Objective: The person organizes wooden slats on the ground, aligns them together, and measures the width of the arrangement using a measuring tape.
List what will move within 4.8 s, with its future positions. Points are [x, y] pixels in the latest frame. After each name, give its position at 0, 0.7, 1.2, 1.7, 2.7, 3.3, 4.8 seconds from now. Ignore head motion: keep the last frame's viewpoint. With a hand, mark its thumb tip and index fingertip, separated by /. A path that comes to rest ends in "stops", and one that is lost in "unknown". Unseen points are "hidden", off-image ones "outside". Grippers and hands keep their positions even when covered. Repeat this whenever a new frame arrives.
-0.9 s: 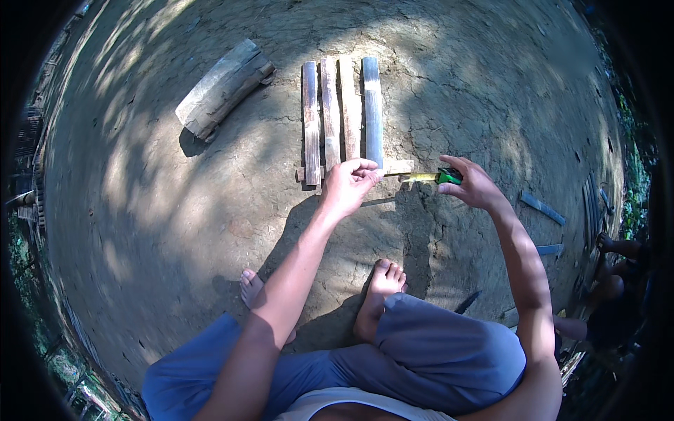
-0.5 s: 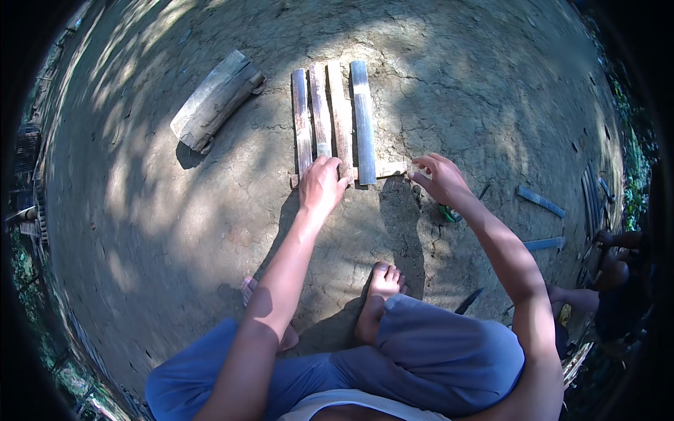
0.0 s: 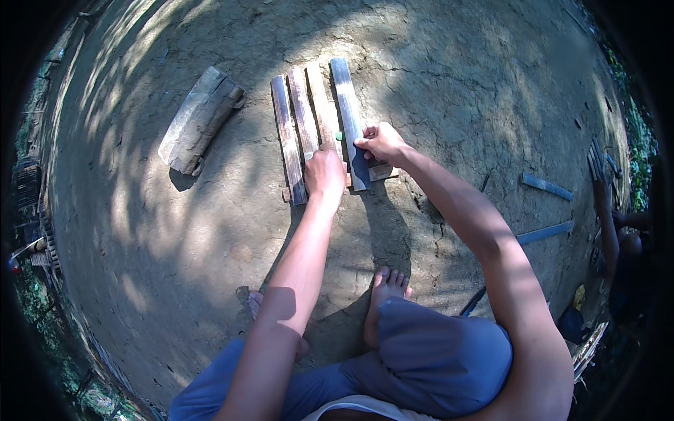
left hand: [344, 165]/[327, 156] [347, 163]/[332, 153] [351, 164]/[331, 152] [344, 157]/[323, 150] [326, 155]/[310, 155] [301, 164]/[285, 163] [305, 162]/[292, 165]

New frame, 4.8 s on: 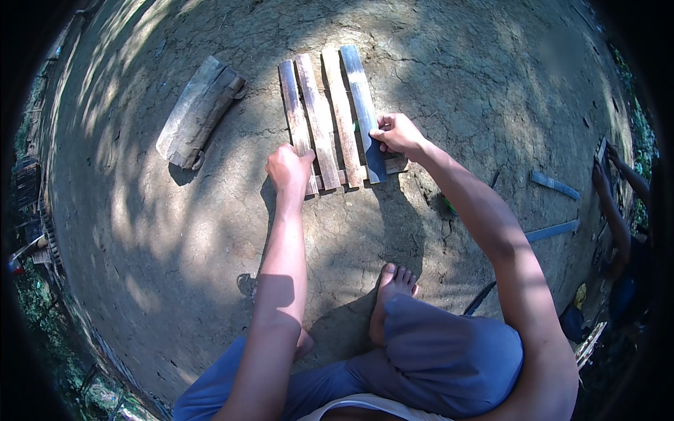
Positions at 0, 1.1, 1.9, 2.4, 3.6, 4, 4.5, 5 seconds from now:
purplish brown bamboo slat: [298, 126] [295, 127] [295, 126] [297, 124] [316, 108] stops
left hand: [309, 155]/[295, 158] [307, 155]/[294, 156] [308, 155]/[294, 158] [308, 152]/[294, 156] [325, 188]/[315, 160] [320, 190]/[312, 160] [297, 169]/[285, 143] [518, 138]/[530, 125]
right hand: [369, 132]/[372, 134] [370, 132]/[373, 132] [369, 132]/[372, 131] [368, 130]/[371, 129] [358, 194]/[346, 158] [351, 194]/[340, 159] [512, 218]/[529, 210] [530, 266]/[538, 269]

